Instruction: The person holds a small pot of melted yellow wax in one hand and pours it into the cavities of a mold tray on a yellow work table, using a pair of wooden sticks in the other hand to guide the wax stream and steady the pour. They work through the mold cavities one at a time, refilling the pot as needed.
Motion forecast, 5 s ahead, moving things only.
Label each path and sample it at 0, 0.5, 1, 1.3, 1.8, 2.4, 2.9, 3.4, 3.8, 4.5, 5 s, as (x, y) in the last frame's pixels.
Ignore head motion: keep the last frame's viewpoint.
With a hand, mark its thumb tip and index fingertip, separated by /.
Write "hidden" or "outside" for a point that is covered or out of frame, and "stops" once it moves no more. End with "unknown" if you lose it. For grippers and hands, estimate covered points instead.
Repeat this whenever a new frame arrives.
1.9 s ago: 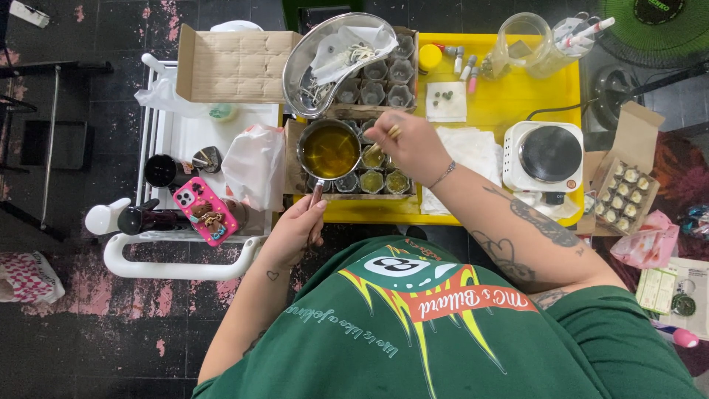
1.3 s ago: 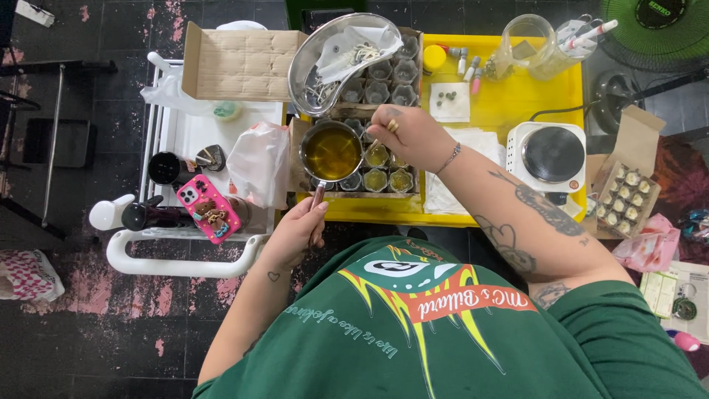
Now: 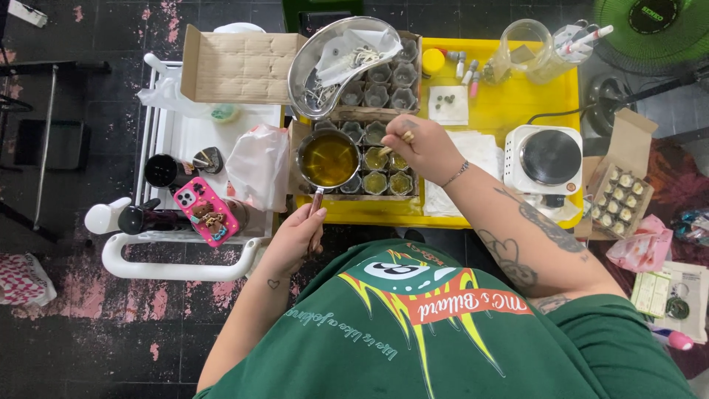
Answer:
small steel pot with brown handle: (329, 158) (331, 157) (333, 154) (333, 149) (332, 151) (366, 154) (459, 167) (452, 175) stops
pair of wooden chopsticks: (397, 144) (395, 150) (406, 143) (437, 139) (414, 161) (497, 171) (564, 194) (535, 186) (529, 181) (540, 184) (545, 188)
left hand: (322, 210)/(322, 219) (323, 209)/(323, 218) (324, 205)/(326, 211) (322, 201)/(323, 210) (320, 201)/(322, 209) (347, 205)/(346, 215) (436, 210)/(427, 218) (436, 215)/(428, 222) (417, 206)/(398, 193) (373, 171)/(354, 157) (375, 166)/(351, 154)
right hand: (384, 141)/(393, 138) (382, 153)/(386, 147) (403, 134)/(407, 136) (459, 124)/(449, 133) (418, 156)/(415, 159) (544, 167)/(515, 171) (616, 204)/(584, 202) (560, 183)/(543, 190) (559, 179)/(541, 186) (574, 186)/(551, 192) (579, 190)/(556, 194)

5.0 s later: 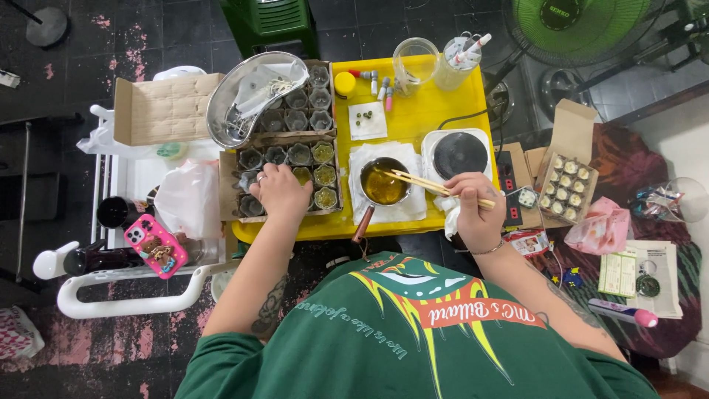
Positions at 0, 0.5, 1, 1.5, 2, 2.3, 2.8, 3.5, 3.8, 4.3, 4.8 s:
pair of wooden chopsticks: (440, 188) (445, 191) (448, 190) (449, 189) (453, 191) (454, 191) (454, 188) (454, 190) (455, 189) (461, 192) (467, 194)
small faceted glass candle cup: (300, 176) (306, 176) (308, 175) (327, 159) (370, 138) (368, 133) (368, 131) (371, 128) (372, 146) (391, 167) (398, 170)
left hand: (309, 184)/(284, 176) (312, 187)/(289, 174) (316, 187)/(287, 173) (332, 175)/(301, 162) (370, 156)/(353, 135) (364, 152)/(352, 135) (368, 148)/(358, 126) (371, 144)/(360, 123) (370, 163)/(358, 140) (379, 187)/(374, 167) (381, 187)/(377, 167)
right hand: (465, 187)/(454, 192) (469, 188)/(458, 195) (474, 189)/(463, 196) (475, 188)/(462, 194) (477, 189)/(465, 197) (476, 189)/(465, 197) (473, 187)/(463, 196) (473, 190)/(463, 197) (479, 188)/(467, 196) (483, 190)/(472, 198) (489, 192)/(477, 200)

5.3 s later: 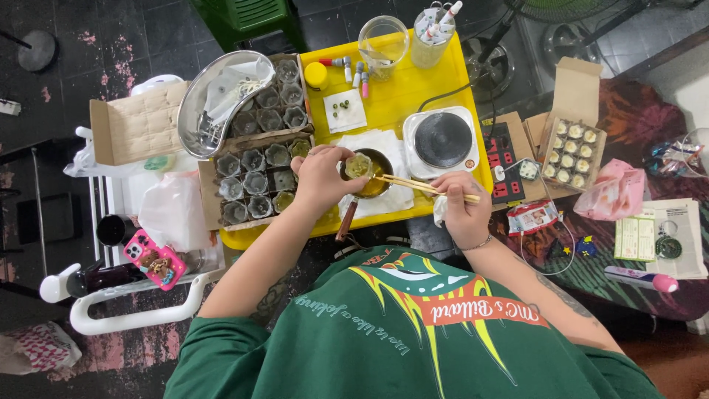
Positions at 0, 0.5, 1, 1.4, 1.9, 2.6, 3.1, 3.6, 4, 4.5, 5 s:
pair of wooden chopsticks: (427, 187) (426, 192) (427, 194) (426, 193) (429, 191) (410, 193) (400, 204) (410, 205) (413, 204) (415, 202) (399, 199)
left hand: (363, 185)/(349, 162) (354, 184)/(344, 166) (353, 186)/(350, 173) (349, 175)/(350, 170) (361, 184)/(345, 161) (361, 189)/(347, 167) (364, 181)/(344, 164) (353, 185)/(343, 166) (346, 173)/(348, 168) (361, 186)/(348, 163) (363, 185)/(346, 167)
right hand: (450, 185)/(441, 191) (447, 189)/(439, 195) (448, 189)/(440, 198) (448, 190)/(439, 197) (453, 188)/(442, 194) (424, 208)/(422, 202) (395, 235)/(400, 222) (410, 222)/(413, 215) (414, 218)/(417, 214) (421, 215)/(421, 210) (397, 228)/(402, 217)

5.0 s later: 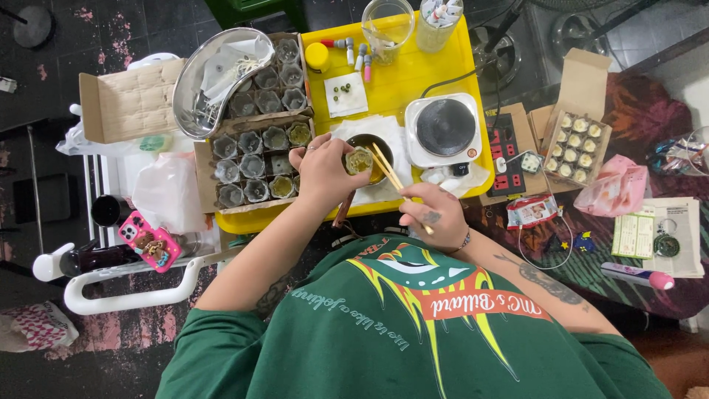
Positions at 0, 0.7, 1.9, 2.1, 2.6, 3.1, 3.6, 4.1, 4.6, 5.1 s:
pair of wooden chopsticks: (401, 188) (405, 183) (408, 187) (408, 187) (405, 183) (384, 186) (383, 182) (406, 163) (410, 192) (388, 208)
small faceted glass candle cup: (358, 161) (361, 158) (276, 163) (275, 164) stops
left hand: (364, 173)/(347, 155) (368, 172)/(349, 152) (287, 172)/(264, 158) (288, 173)/(262, 159) (264, 175)/(242, 163) (346, 211)/(340, 209) (349, 204)/(345, 215) (339, 206)/(339, 216) (342, 201)/(343, 210) (345, 196)/(347, 206)
right hand: (398, 218)/(403, 207) (404, 201)/(407, 194) (421, 201)/(418, 199) (422, 198)/(418, 198) (420, 194)/(416, 193) (400, 197)/(398, 194) (409, 195)/(404, 186) (453, 178)/(438, 162) (432, 182)/(423, 189) (392, 217)/(395, 214)

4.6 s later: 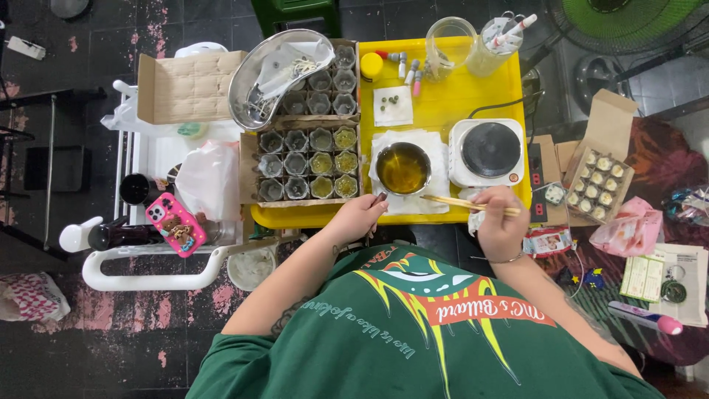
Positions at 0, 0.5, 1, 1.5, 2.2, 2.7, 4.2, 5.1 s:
small steel pot with brown handle: (403, 168) (410, 164) (406, 158) (382, 156) (276, 165) (271, 168) (284, 158) (284, 152)
pair of wooden chopsticks: (470, 204) (444, 216) (462, 212) (450, 202) (334, 157) (335, 159) (368, 146) (374, 147)
left hand: (386, 205)/(384, 213) (391, 200)/(389, 210) (383, 199)/(375, 211) (360, 202)/(355, 215) (264, 214)/(275, 221) (253, 218)/(265, 225) (304, 199)/(312, 206) (319, 182)/(319, 190)
right hand: (497, 196)/(481, 203) (449, 225)/(449, 223) (480, 217)/(470, 216) (464, 206)/(459, 207) (334, 149)/(342, 153) (326, 151)/(338, 154) (385, 132)/(384, 146) (390, 133)/(387, 149)

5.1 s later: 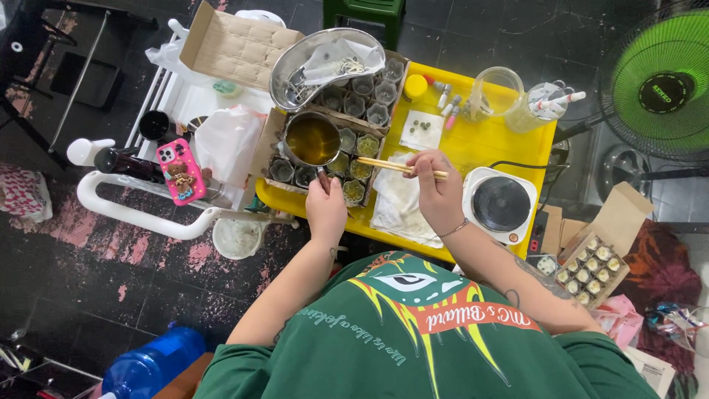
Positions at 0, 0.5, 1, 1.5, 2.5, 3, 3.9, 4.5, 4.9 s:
small steel pot with brown handle: (312, 139) (314, 135) (305, 143) (305, 151) (310, 149) (310, 143) (310, 140) (302, 144) (303, 146)
pair of wooden chopsticks: (402, 167) (408, 169) (401, 155) (359, 131) (364, 134) (374, 142) (375, 141) (363, 142) (362, 130)
left hand: (336, 179)/(333, 185) (335, 176)/(332, 182) (323, 183)/(326, 191) (322, 194)/(327, 199) (329, 191)/(332, 198) (330, 186)/(331, 191) (330, 182)/(332, 186) (320, 184)/(325, 189) (322, 188)/(326, 194)
right hand: (421, 161)/(412, 173) (427, 162)/(416, 172) (420, 147)/(410, 160) (349, 126)/(358, 129) (356, 127)/(365, 132) (372, 130)/(377, 142) (376, 128)/(379, 141) (355, 134)/(361, 135) (348, 121)/(358, 126)

